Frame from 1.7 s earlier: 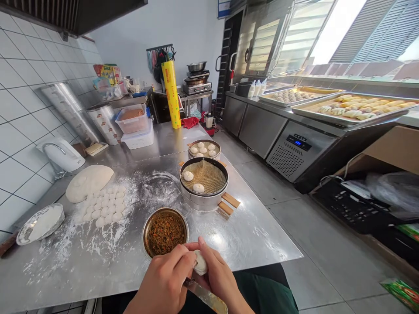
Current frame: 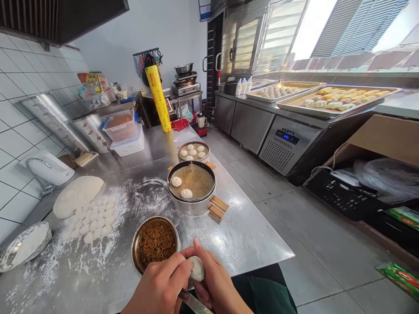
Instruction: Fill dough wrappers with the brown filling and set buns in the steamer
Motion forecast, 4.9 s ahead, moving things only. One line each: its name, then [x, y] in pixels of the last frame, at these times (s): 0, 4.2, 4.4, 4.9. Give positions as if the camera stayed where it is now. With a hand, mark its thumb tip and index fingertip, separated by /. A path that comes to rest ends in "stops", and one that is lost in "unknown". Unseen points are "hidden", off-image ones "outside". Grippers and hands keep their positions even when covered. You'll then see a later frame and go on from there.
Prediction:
metal filling spatula: [195, 304] [118, 274] [139, 245] [152, 245]
white pleated bun: [196, 269] [181, 172] stops
dough wrapper shaped into a bun: [88, 237] [116, 294] [150, 297] [181, 267]
left hand: [180, 279]/[195, 275] [122, 284]/[125, 275] [133, 259]/[143, 248] [136, 254]/[151, 243]

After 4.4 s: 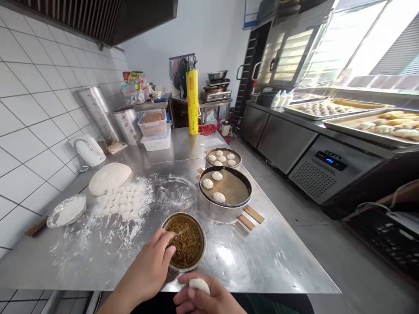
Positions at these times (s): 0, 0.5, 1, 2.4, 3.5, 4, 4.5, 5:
metal filling spatula: [175, 236] [181, 240] [185, 256] [190, 252] [188, 252] [187, 247] [173, 243] [169, 247]
dough wrapper shaped into a bun: [199, 286] [220, 269] [219, 268] [204, 245] [203, 249] [203, 246] [213, 251] [218, 263]
left hand: [171, 247]/[178, 240] [167, 245]/[179, 238] [170, 261]/[180, 263] [175, 267]/[191, 253] [178, 253]/[186, 252] [177, 253]/[183, 249] [161, 252]/[171, 244] [152, 255]/[165, 250]
right hand: [192, 287]/[181, 281] [215, 255]/[207, 252] [216, 250]/[208, 251] [214, 228]/[202, 229] [210, 234]/[201, 236] [212, 233]/[202, 232] [216, 237]/[209, 229] [218, 246]/[213, 246]

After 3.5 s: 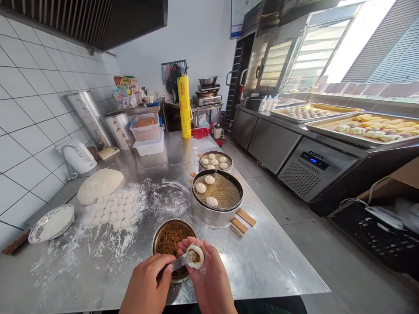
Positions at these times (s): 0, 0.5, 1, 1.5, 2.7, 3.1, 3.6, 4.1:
metal filling spatula: [181, 261] [179, 256] [165, 252] [162, 256] [172, 270] [174, 248] [182, 255] [186, 260]
dough wrapper shaped into a bun: [195, 256] [195, 254] [205, 258] [211, 270] [216, 270] [198, 251] [194, 248] [197, 252]
left hand: [170, 262]/[178, 261] [168, 262]/[175, 257] [153, 263]/[163, 253] [143, 266]/[157, 260] [162, 265]/[174, 269] [167, 251]/[175, 243] [170, 274]/[185, 255] [171, 273]/[186, 258]
right hand: [202, 241]/[193, 242] [204, 239]/[194, 238] [207, 243]/[201, 235] [210, 252]/[206, 252] [215, 251]/[214, 252] [202, 235]/[200, 235] [201, 231]/[194, 229] [205, 235]/[196, 234]

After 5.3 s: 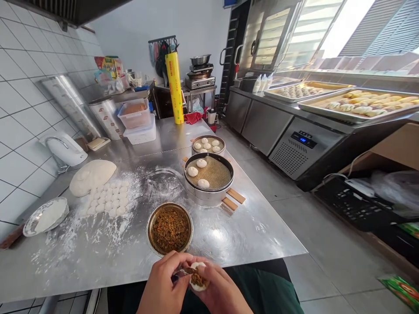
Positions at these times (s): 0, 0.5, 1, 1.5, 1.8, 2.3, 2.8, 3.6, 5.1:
metal filling spatula: [183, 272] [191, 287] [197, 291] [187, 275] [192, 278] [198, 282] [196, 274] [197, 277] [204, 281]
dough wrapper shaped into a bun: [198, 277] [197, 272] [197, 270] [195, 267] [197, 264] [196, 266] [198, 260] [197, 261] [200, 257]
left hand: [191, 269]/[197, 270] [185, 271]/[196, 265] [186, 270]/[194, 271] [182, 262]/[189, 268] [185, 261]/[193, 263] [187, 265]/[195, 264] [183, 259]/[196, 248] [185, 258]/[197, 248] [188, 262]/[201, 254]
right hand: [199, 262]/[188, 261] [193, 268]/[184, 260] [191, 270]/[186, 248] [192, 264]/[184, 258] [195, 255]/[192, 272] [192, 261]/[189, 276] [199, 255]/[190, 268] [199, 256]/[191, 271] [195, 252]/[191, 265]

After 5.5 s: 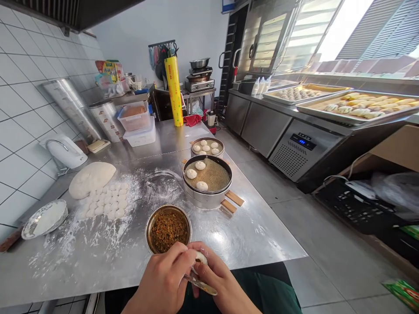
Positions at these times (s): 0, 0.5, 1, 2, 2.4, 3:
metal filling spatula: [200, 284] [200, 288] [204, 295] [202, 296] [205, 293] [222, 275]
dough wrapper shaped into a bun: [199, 260] [199, 263] [200, 265] [202, 262] [205, 260] [221, 248]
left hand: [185, 264]/[198, 258] [185, 265]/[196, 264] [186, 270]/[201, 263] [184, 268]/[202, 264] [189, 265]/[206, 263] [208, 250]/[220, 250]
right hand: [194, 256]/[187, 260] [200, 244]/[190, 257] unknown

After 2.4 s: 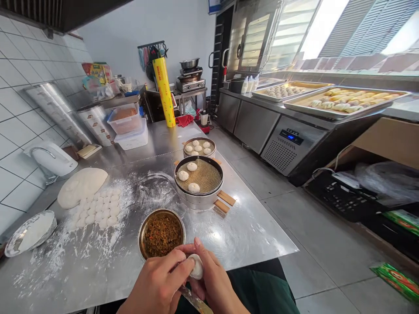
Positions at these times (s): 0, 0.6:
metal filling spatula: [195, 301] [213, 279]
dough wrapper shaped into a bun: [195, 266] [212, 251]
left hand: [179, 272]/[196, 269] [199, 255]/[211, 254]
right hand: [194, 239]/[180, 264] [210, 227]/[199, 251]

